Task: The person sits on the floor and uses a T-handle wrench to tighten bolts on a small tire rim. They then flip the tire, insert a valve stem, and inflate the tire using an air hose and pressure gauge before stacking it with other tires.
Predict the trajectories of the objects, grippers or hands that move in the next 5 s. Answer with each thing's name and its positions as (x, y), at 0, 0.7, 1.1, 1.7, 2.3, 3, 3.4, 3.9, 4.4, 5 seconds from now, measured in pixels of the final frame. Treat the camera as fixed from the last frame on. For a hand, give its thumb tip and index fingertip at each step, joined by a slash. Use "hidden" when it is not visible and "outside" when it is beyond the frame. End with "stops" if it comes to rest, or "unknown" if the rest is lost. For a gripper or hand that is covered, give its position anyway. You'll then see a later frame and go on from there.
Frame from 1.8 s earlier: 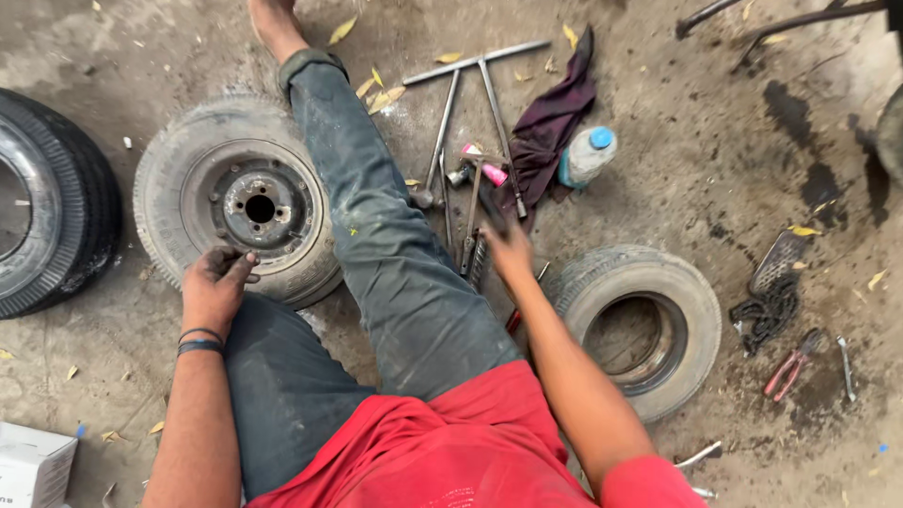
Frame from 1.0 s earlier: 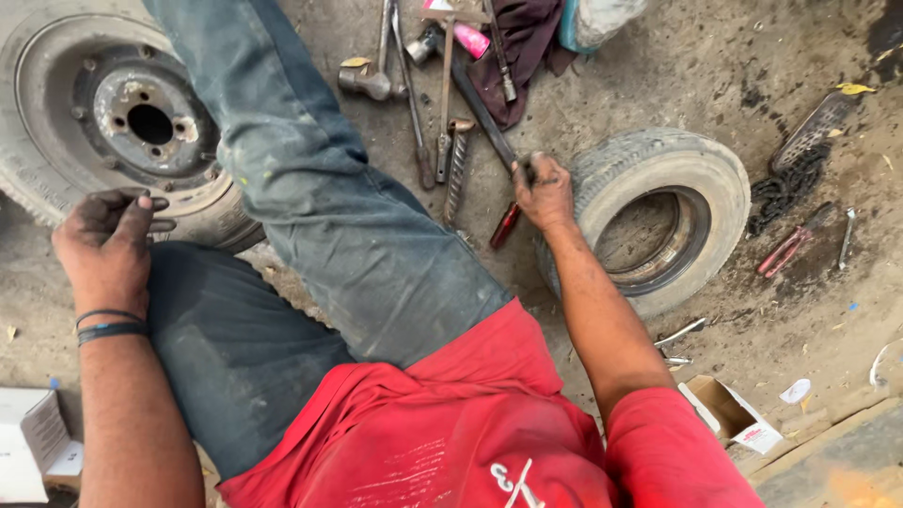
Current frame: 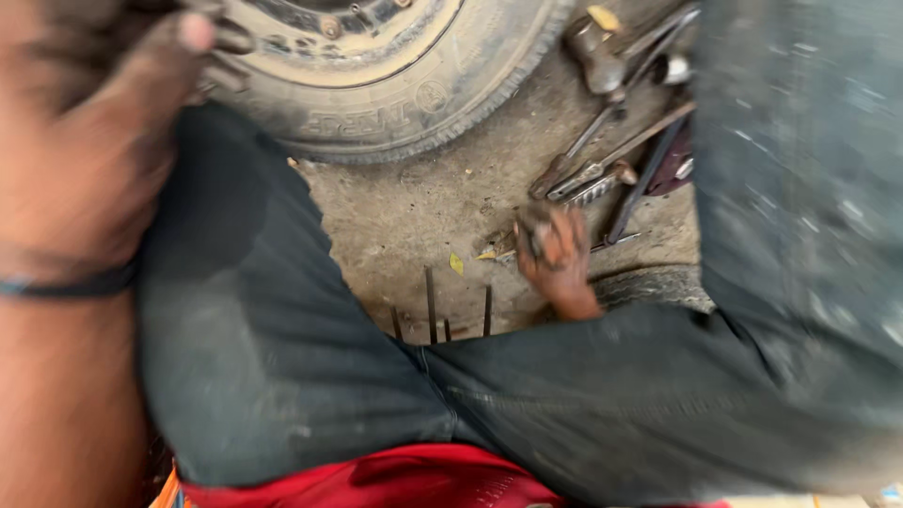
left hand: (191, 47)/(198, 45) outside/(10, 37) unknown
right hand: (516, 219)/(523, 203) (689, 143)/(715, 148) outside outside (581, 132)/(603, 103) (636, 81)/(633, 74) (624, 98)/(628, 95) (622, 94)/(629, 77) (617, 88)/(617, 77) (618, 93)/(617, 81)

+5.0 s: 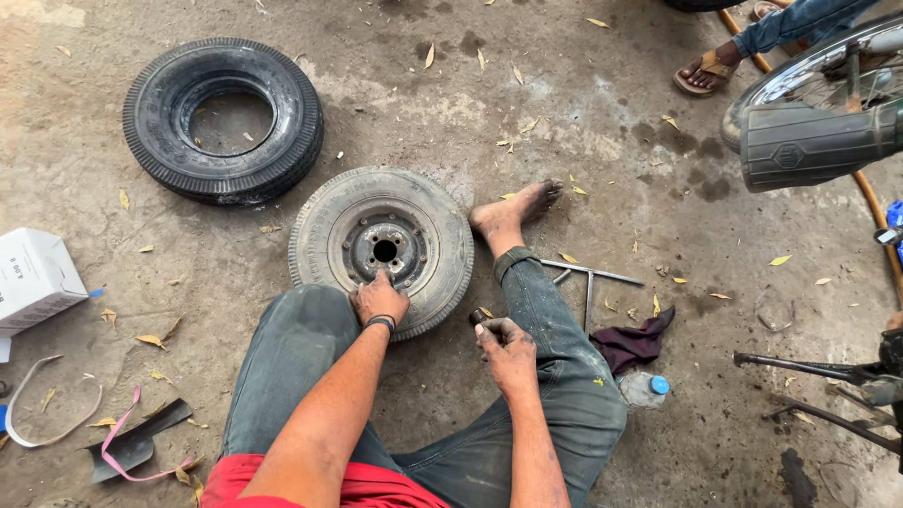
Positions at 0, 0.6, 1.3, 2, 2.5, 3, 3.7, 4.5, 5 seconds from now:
left hand: (405, 291)/(387, 276) (396, 284)/(386, 275) (394, 284)/(396, 293) stops

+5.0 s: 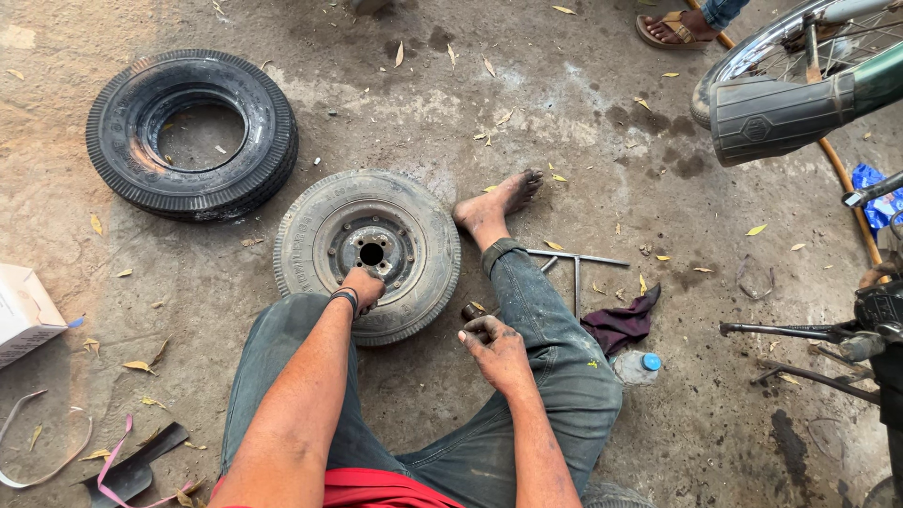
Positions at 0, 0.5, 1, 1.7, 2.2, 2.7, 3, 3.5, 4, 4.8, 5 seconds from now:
left hand: (382, 287)/(381, 292) (381, 287)/(380, 293) (380, 287)/(379, 294) (382, 283)/(383, 289) (382, 282)/(383, 289) (383, 283)/(382, 289) (383, 282)/(382, 289) (383, 283)/(381, 295) outside (376, 280)/(376, 270) (381, 276)/(374, 260)

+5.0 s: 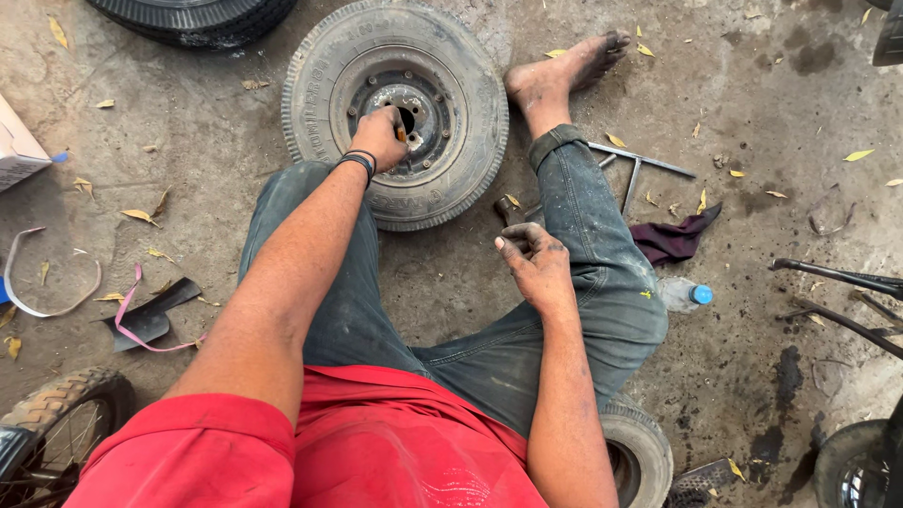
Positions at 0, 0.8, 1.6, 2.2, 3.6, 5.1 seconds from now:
left hand: (407, 144)/(401, 123) (412, 134)/(407, 117) (407, 137)/(406, 133) (420, 135)/(411, 129) stops
right hand: (497, 242)/(505, 236) (491, 240)/(518, 218) (495, 236)/(504, 230) (500, 235)/(508, 230) (413, 164)/(419, 150) (411, 161)/(419, 146)

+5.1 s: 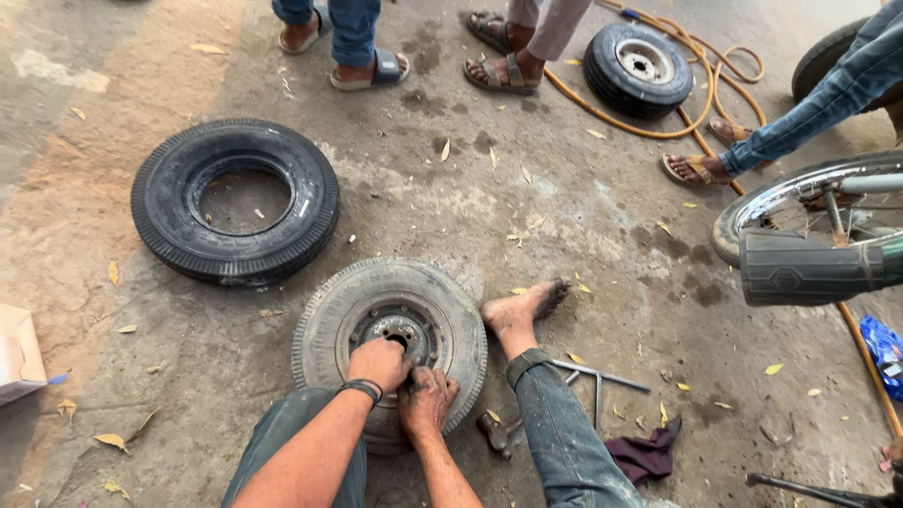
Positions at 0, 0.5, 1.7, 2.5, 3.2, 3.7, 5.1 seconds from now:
steel T-handle wrench: (597, 399) (597, 399) (597, 399) (597, 399) (597, 399) (599, 406) (475, 381)
small orange-handled valve tool: hidden hidden (458, 373) (477, 414) (581, 309) (551, 346) (551, 346)
left hand: (416, 358)/(397, 356) (416, 354)/(401, 355) (472, 380)/(463, 386) (436, 351)/(426, 334) (427, 380)/(412, 367) (415, 386)/(406, 372) (414, 374)/(414, 364)
right hand: (401, 383)/(410, 369) (400, 381)/(406, 373) (448, 398)/(454, 389) (480, 378)/(474, 396) (566, 306)/(570, 306) (597, 374)/(609, 377) (519, 360)/(517, 397)

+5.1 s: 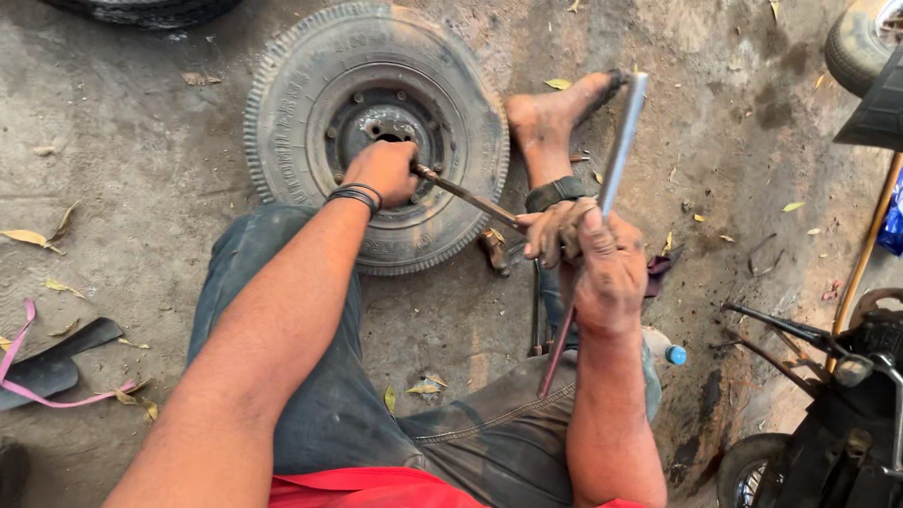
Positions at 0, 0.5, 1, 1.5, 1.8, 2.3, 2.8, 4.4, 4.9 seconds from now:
steel T-handle wrench: (511, 220) (484, 191) (547, 221) (571, 184) (540, 172) (547, 170) (567, 161) hidden hidden
left hand: (412, 177)/(410, 163) (428, 176)/(410, 158) (411, 107)/(403, 94) (558, 87)/(519, 83) (450, 186)/(438, 170) (424, 171)/(392, 159) (445, 120)/(390, 118) unknown
right hand: (593, 213)/(569, 253) (478, 210)/(489, 215) (516, 137)/(543, 147) (545, 225)/(575, 219) (590, 70)/(601, 73) (526, 252)/(536, 227) (505, 245)/(512, 237) (492, 340)/(496, 310) (520, 329)/(522, 297)

